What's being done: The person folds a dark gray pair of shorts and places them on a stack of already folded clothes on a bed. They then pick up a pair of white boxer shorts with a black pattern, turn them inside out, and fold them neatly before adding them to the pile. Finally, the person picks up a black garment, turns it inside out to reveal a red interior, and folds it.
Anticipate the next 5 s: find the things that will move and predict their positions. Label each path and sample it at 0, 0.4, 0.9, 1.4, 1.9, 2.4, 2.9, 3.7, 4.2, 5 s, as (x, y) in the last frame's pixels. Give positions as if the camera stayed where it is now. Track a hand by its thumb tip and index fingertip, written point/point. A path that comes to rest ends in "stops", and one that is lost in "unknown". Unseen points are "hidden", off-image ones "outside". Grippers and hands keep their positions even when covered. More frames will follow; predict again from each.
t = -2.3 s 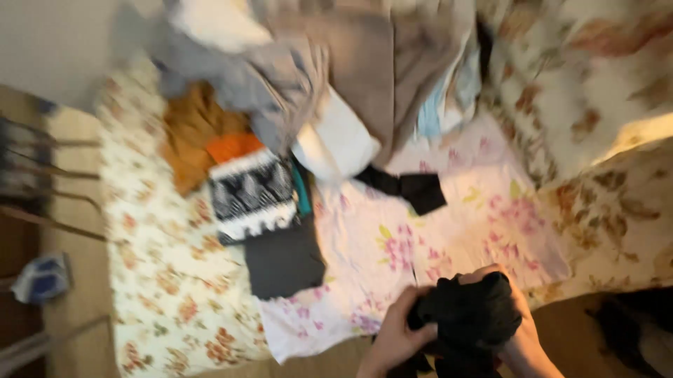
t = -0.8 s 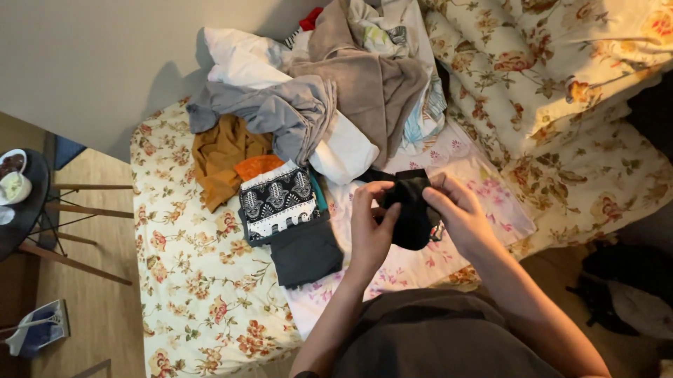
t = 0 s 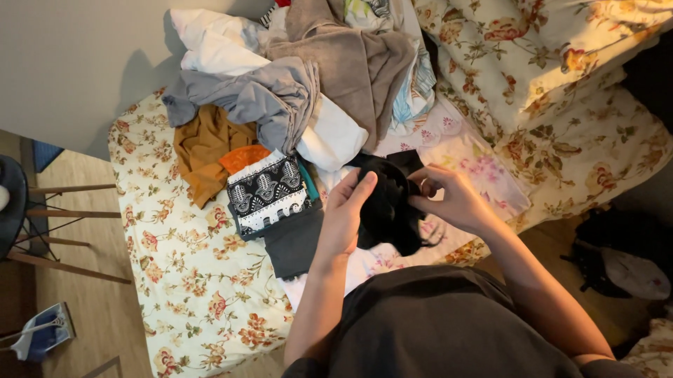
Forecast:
black shorts with red side panels: (387, 208) (384, 194) (423, 184) (377, 208) (397, 195) (392, 203) (414, 203) (396, 198) (420, 207) (405, 193)
left hand: (372, 175)/(379, 176) (358, 166)/(355, 154) (402, 184)/(400, 173) (381, 166)/(383, 162) (346, 165)/(350, 165) (373, 177)/(385, 168) (401, 204)/(394, 166) (392, 182)/(387, 182) (415, 198)/(404, 196) (367, 171)/(371, 170)
right hand: (408, 205)/(410, 186) (400, 175)/(407, 164) (443, 137)/(451, 129) (402, 208)/(405, 190) (439, 148)/(440, 148) (394, 193)/(402, 170) (427, 180)/(423, 176) (398, 209)/(410, 199) (419, 170)/(427, 175) (424, 172)/(426, 176)

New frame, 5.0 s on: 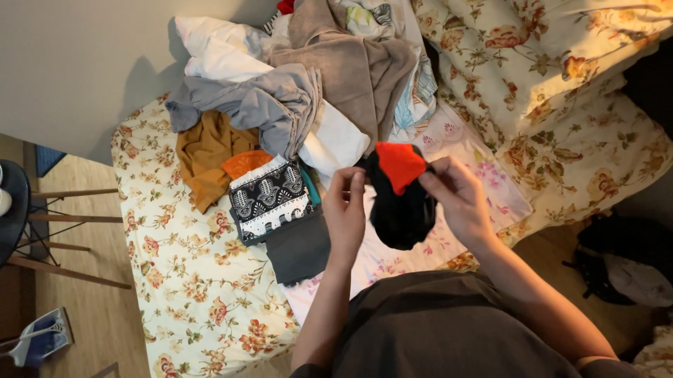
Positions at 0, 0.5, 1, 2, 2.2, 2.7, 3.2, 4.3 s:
black shorts with red side panels: (401, 196) (418, 195) (383, 204) (397, 179) (421, 173) (392, 215) (414, 188) (394, 243)
left hand: (363, 175)/(367, 174) (381, 183)/(379, 186) (359, 164)/(362, 176) (413, 213)/(379, 187) (386, 197)/(381, 191) (384, 170)/(387, 177) (389, 200)/(353, 183) (395, 200)/(388, 202)
right hand: (418, 176)/(420, 179) (454, 148)/(456, 156) (399, 203)/(405, 197) (424, 165)/(431, 156) (457, 138)/(466, 129) (402, 211)/(411, 202) (439, 167)/(437, 150) (397, 214)/(392, 198)

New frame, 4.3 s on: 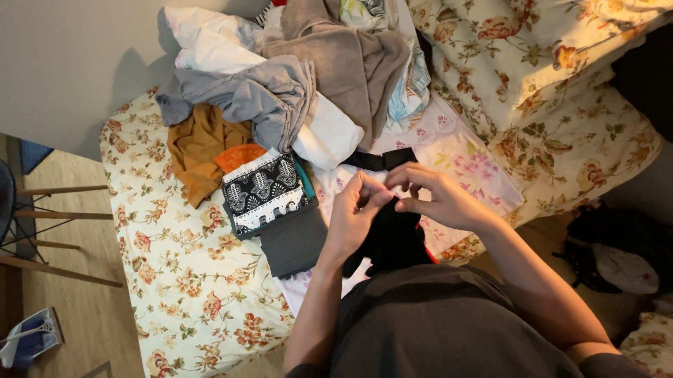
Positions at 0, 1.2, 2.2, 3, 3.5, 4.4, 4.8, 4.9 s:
black shorts with red side panels: (391, 236) (399, 200) (329, 202) (392, 196) (392, 183) (404, 193) (398, 197) (390, 187)
left hand: (392, 193)/(384, 195) (312, 195)/(321, 180) (321, 182)/(316, 174) (310, 200)/(289, 188) (352, 182)/(346, 186) (390, 197)/(348, 151) (374, 190)/(368, 166) (369, 183)/(365, 162)
right hand: (393, 207)/(388, 190) (484, 176)/(480, 169) (362, 235)/(362, 214) (469, 166)/(485, 136) (428, 153)/(437, 140) (408, 196)/(414, 146) (414, 186)/(417, 144) (409, 173)/(419, 144)

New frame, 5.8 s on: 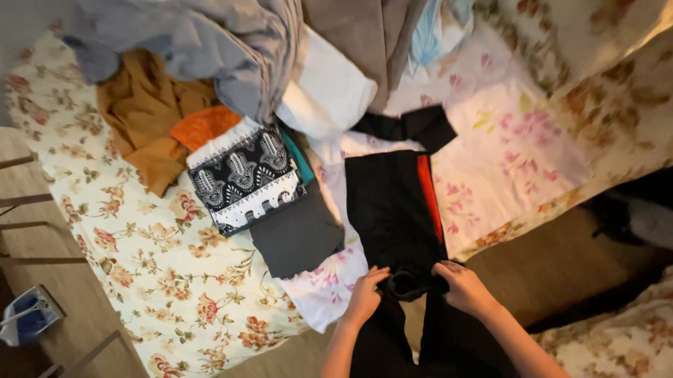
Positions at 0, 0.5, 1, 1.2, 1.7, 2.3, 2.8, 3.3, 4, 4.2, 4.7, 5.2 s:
black shorts with red side panels: (396, 220) (385, 213) (393, 214) (397, 213) (423, 213) (407, 171) (407, 173) (407, 174) (454, 180) (465, 172) (458, 186) (451, 170)
left hand: (379, 291)/(390, 275) (374, 254)/(387, 242) (424, 184)/(428, 179) (427, 180)/(442, 166) (363, 185)/(361, 174) (403, 171)/(400, 151) (353, 167)/(333, 153) (347, 158)/(329, 157) (472, 167)/(453, 145) (473, 172)/(456, 153) (435, 180)/(419, 173) (442, 221)/(438, 202)
right hand: (451, 289)/(435, 274) (430, 283)/(418, 269) (442, 290)/(426, 275) (451, 287)/(435, 274) (505, 260)/(483, 249) (425, 156)/(418, 142) (431, 163)/(447, 143) (329, 210)/(340, 179) (455, 220)/(467, 215) (490, 223)/(510, 227) (441, 189)/(457, 171) (476, 192)/(472, 177)

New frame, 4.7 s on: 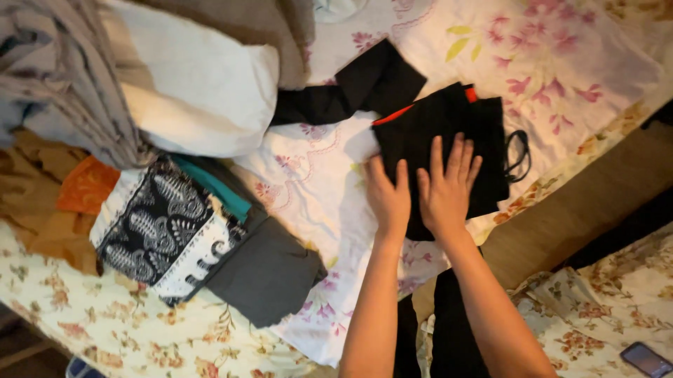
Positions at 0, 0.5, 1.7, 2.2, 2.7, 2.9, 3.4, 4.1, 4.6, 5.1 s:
black shorts with red side panels: (442, 158) (419, 161) (323, 222) (259, 275) (242, 289) (245, 291) (260, 286) stops
beige fleece cloth: (263, 23) (263, 23) (263, 23) (263, 23) (263, 23) (263, 23) (263, 23) (263, 23) (144, 45) (113, 354)
left hand: (409, 158)/(385, 154) (415, 259)/(404, 226) (287, 241)/(289, 235) (223, 294)/(224, 293) (232, 279)/(193, 295) (243, 265)/(210, 271) (298, 235)/(259, 227) (307, 173)/(271, 158) (317, 179)/(220, 192) outside
right hand: (421, 167)/(435, 136) (462, 187)/(450, 160) (350, 205)/(351, 186) (274, 266)/(277, 242) (252, 262)/(245, 229) (251, 260)/(241, 229) (286, 138)/(276, 118) (278, 60)/(286, 60) (324, 187)/(318, 182) outside

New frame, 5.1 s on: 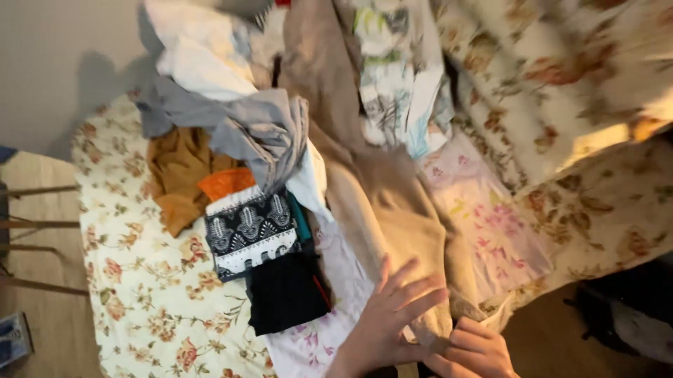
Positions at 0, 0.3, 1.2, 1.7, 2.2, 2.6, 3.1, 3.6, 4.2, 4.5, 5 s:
beige fleece cloth: (400, 220) (471, 352) outside outside outside outside (458, 357) outside (452, 369) (441, 341) (448, 356)
left hand: (439, 345)/(449, 294) outside outside outside outside outside outside/(426, 332) (450, 350)/(451, 346) (415, 359)/(430, 344) (402, 357)/(423, 341) (354, 297)/(363, 270)
right hand: (424, 363)/(425, 351) outside outside outside/(486, 362) outside outside (511, 350)/(518, 335) (551, 373)/(595, 328) (488, 317)/(487, 278) (462, 292)/(449, 285) (485, 358)/(521, 305)

